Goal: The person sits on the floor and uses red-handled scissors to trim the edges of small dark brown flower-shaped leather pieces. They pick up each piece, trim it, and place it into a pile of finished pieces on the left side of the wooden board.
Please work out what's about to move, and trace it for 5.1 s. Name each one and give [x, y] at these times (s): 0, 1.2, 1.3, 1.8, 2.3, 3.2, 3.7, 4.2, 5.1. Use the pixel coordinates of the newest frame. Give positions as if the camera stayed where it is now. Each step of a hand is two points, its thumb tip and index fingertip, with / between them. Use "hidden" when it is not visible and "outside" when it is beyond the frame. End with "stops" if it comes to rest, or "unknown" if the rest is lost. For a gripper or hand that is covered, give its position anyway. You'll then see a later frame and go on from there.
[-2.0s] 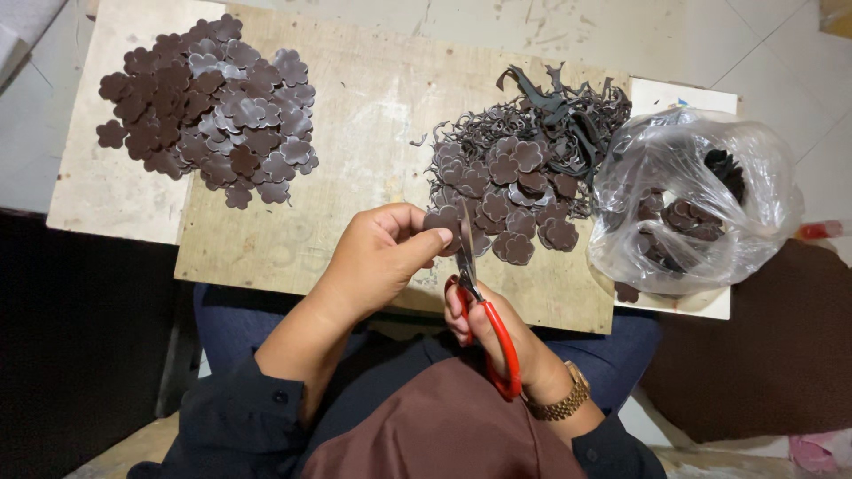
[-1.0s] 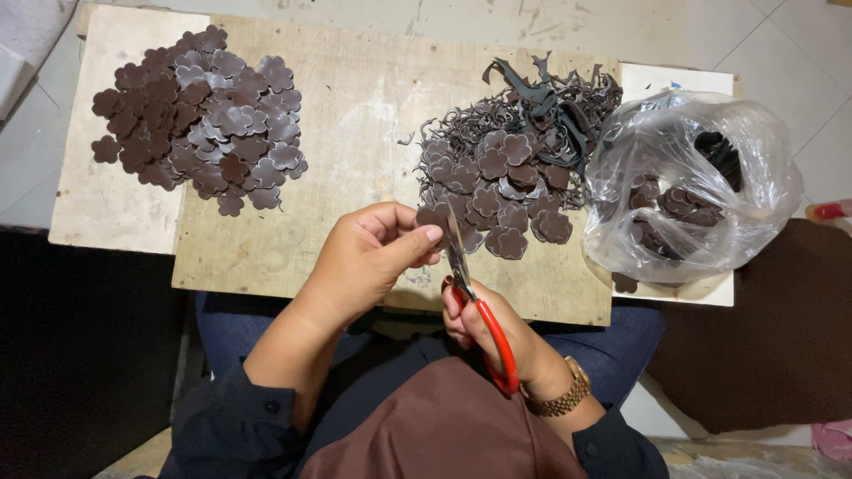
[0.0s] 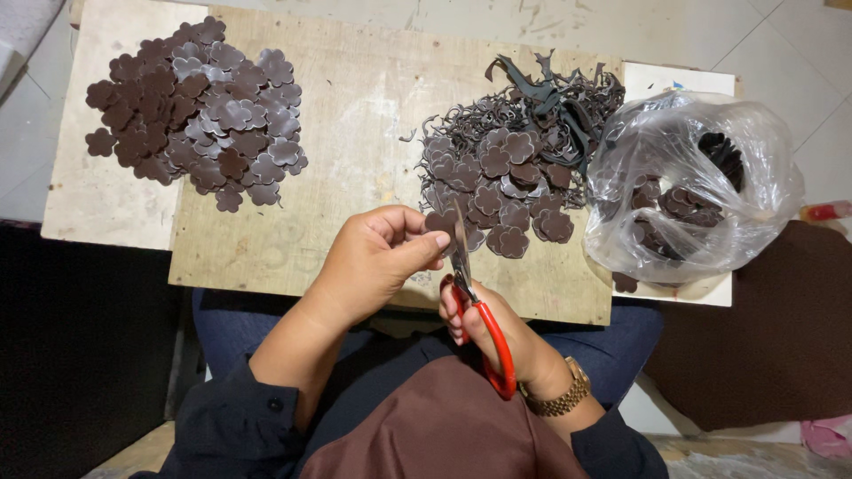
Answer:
red-handled scissors: [471, 298] [462, 289] [457, 288] [457, 301] [470, 313] [473, 314] [467, 312] [462, 310] [460, 315]
dark brown leather flower piece: [445, 229] [426, 224] [421, 226] [409, 235] [428, 242] [434, 250] [428, 247] [422, 241] [417, 252]
left hand: [440, 239]/[438, 241] [428, 234]/[427, 231] [421, 237]/[422, 233] [407, 249]/[411, 247] [421, 254]/[425, 250] [432, 261]/[433, 257] [428, 257]/[429, 253] [417, 250]/[421, 248] [416, 261]/[415, 258]
right hand: [471, 311]/[450, 318] [463, 315]/[431, 307] [459, 315]/[428, 303] [454, 330]/[428, 311] [478, 351]/[429, 293] [471, 350]/[430, 298] [462, 339]/[443, 316] [465, 341]/[432, 328] [453, 336]/[458, 333]

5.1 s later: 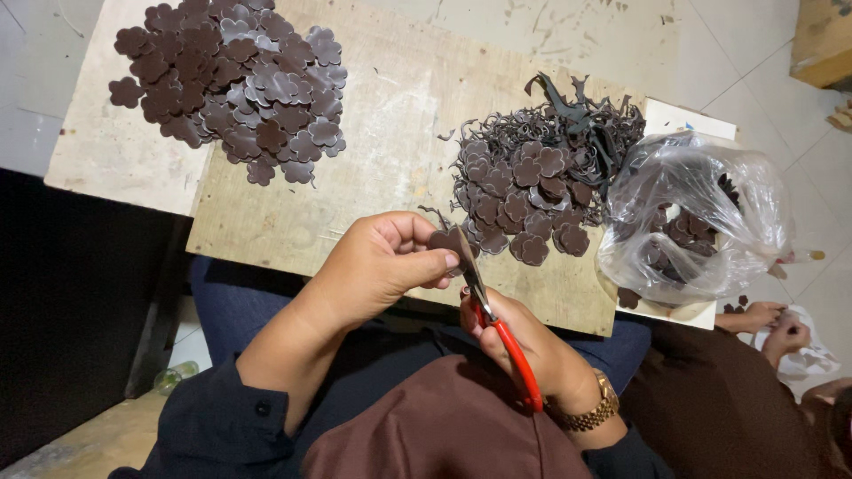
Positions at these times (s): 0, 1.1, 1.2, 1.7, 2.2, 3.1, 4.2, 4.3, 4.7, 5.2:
red-handled scissors: [487, 314] [521, 324] [518, 322] [517, 324] [504, 323] [503, 320] [500, 310] [501, 309] [498, 308] [491, 310]
dark brown leather flower piece: [451, 249] [492, 256] [489, 250] [485, 256] [468, 264] [481, 272] [473, 264] [474, 264] [469, 261] [456, 257]
left hand: [450, 258]/[448, 254] [492, 263]/[488, 256] [487, 257]/[485, 250] [485, 264]/[483, 250] [476, 272]/[468, 265] [474, 270]/[473, 270] [469, 255]/[469, 258] [469, 256]/[467, 261] [464, 251]/[463, 258] [455, 249]/[456, 254]
right hand: [487, 334]/[477, 332] [525, 360]/[468, 305] [531, 359]/[469, 295] [532, 362]/[466, 300] [513, 356]/[464, 321] [513, 346]/[461, 326] [505, 321]/[472, 329] [505, 324]/[472, 329] [503, 324]/[474, 333] [495, 322]/[471, 336]

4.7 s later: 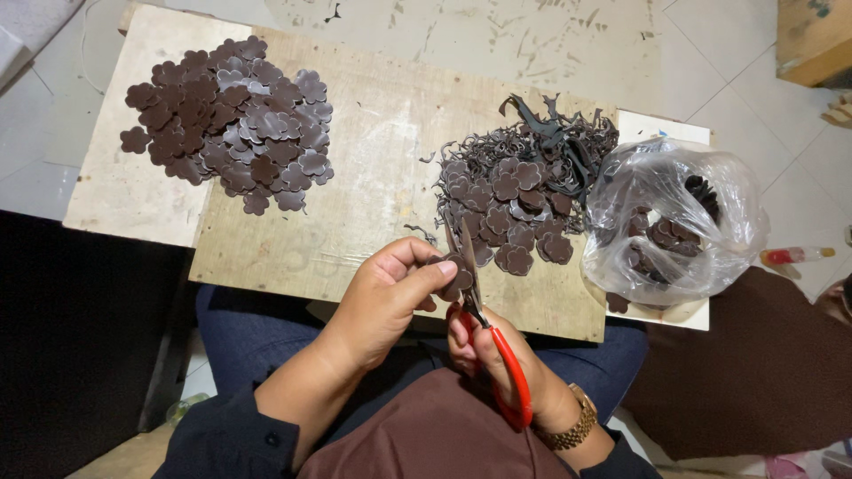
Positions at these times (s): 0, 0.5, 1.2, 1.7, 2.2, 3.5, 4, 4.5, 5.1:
red-handled scissors: [482, 319] [475, 321] [469, 316] stops
dark brown leather flower piece: [451, 275] [438, 272] [430, 264] [416, 254] [421, 259] [420, 250] [422, 256] stops
left hand: [445, 266]/[445, 273] [437, 264]/[439, 269] [430, 258]/[428, 262] [424, 257]/[422, 249] [430, 267]/[420, 248] [419, 257]/[408, 236] [424, 266]/[411, 240] [422, 263]/[407, 243] [418, 254]/[414, 245]
right hand: [484, 333]/[462, 345] [478, 332]/[460, 349] [470, 329]/[458, 348] stops

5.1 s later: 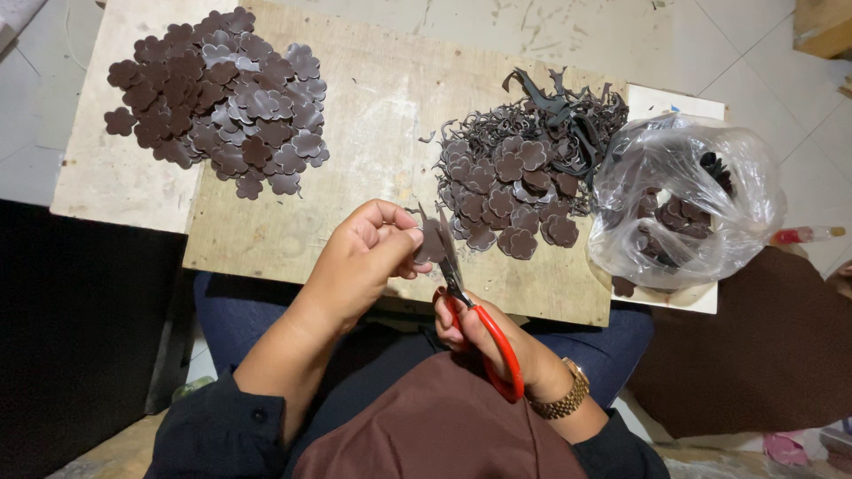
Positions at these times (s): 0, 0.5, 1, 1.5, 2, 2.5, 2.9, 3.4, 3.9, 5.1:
dark brown leather flower piece: [427, 242] [430, 244] [431, 244] [438, 256] [438, 254] [442, 257] [443, 258] [449, 261] [451, 259] [433, 257]
left hand: [418, 237]/[414, 228] [427, 251]/[417, 233] [428, 247]/[419, 235] [438, 260]/[432, 253] [437, 258]/[433, 253] [444, 263]/[438, 260] [442, 261]/[438, 263] [447, 261]/[445, 260] [448, 256]/[441, 259] [433, 254]/[437, 254]
right hand: [466, 313]/[448, 330] [465, 313]/[450, 329] [465, 313]/[450, 329] [477, 322]/[440, 327] [478, 319]/[438, 323] [476, 320]/[436, 316] [477, 317]/[440, 324] [478, 313]/[438, 305] [469, 307]/[443, 315] [465, 312]/[445, 323]

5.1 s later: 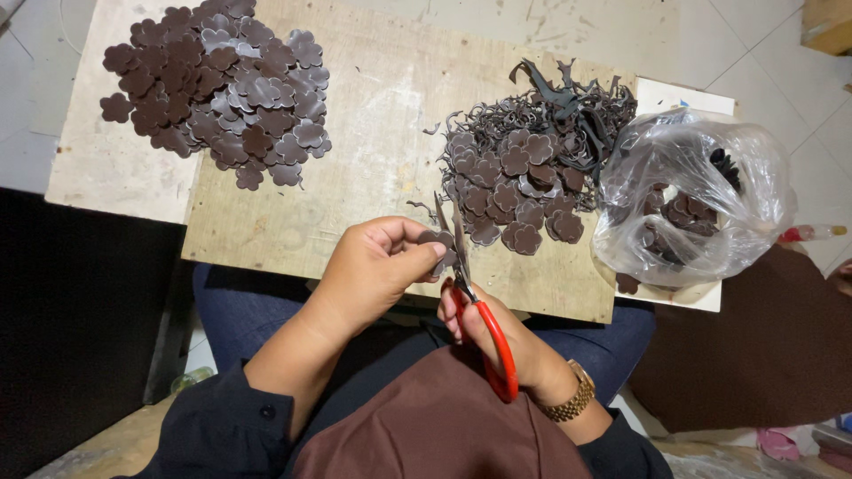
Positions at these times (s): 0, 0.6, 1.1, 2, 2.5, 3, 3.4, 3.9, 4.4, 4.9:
red-handled scissors: [471, 295] [470, 297] [470, 296] [468, 298] [466, 298] [464, 297] [465, 299] [469, 297] [478, 293] [504, 272]
dark brown leather flower piece: [437, 251] [436, 253] [434, 253] [430, 250] [421, 247] [414, 238] [414, 237] [420, 240] stops
left hand: [436, 248]/[440, 249] [435, 249]/[439, 250] [438, 243]/[440, 248] [433, 243]/[435, 248] [427, 240]/[429, 245] [421, 235]/[423, 243] [424, 236]/[424, 242] [430, 238]/[429, 247] [413, 227]/[426, 235] [425, 237]/[427, 231]
right hand: [468, 308]/[447, 318] [465, 308]/[447, 318] [463, 306]/[448, 319] [465, 309]/[452, 325] [463, 308]/[454, 329] [459, 309]/[452, 328] [461, 314]/[452, 328] [460, 310]/[454, 323] [477, 308]/[459, 318] [501, 284]/[476, 295]

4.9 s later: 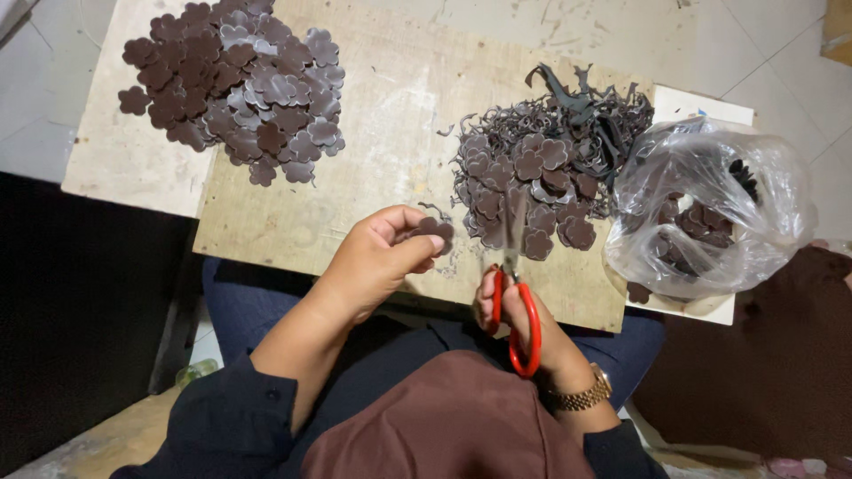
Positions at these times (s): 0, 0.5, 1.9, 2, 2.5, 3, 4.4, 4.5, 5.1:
red-handled scissors: [514, 277] [482, 305] stops
dark brown leather flower piece: [433, 236] [443, 241] [443, 239] [443, 239] [443, 237] [443, 241] [454, 254] stops
left hand: [436, 238]/[439, 232] [449, 248]/[445, 229] [448, 249]/[438, 226] [447, 248]/[435, 224] [445, 248]/[429, 220] [446, 252]/[427, 225] [455, 259]/[453, 252] stops
right hand: [511, 288]/[485, 299] [474, 335]/[446, 310] [483, 315]/[463, 327] [483, 314]/[463, 328] [482, 320]/[465, 331] [484, 329]/[459, 327] [489, 333]/[453, 325] [492, 334]/[454, 326] [488, 325]/[449, 314]

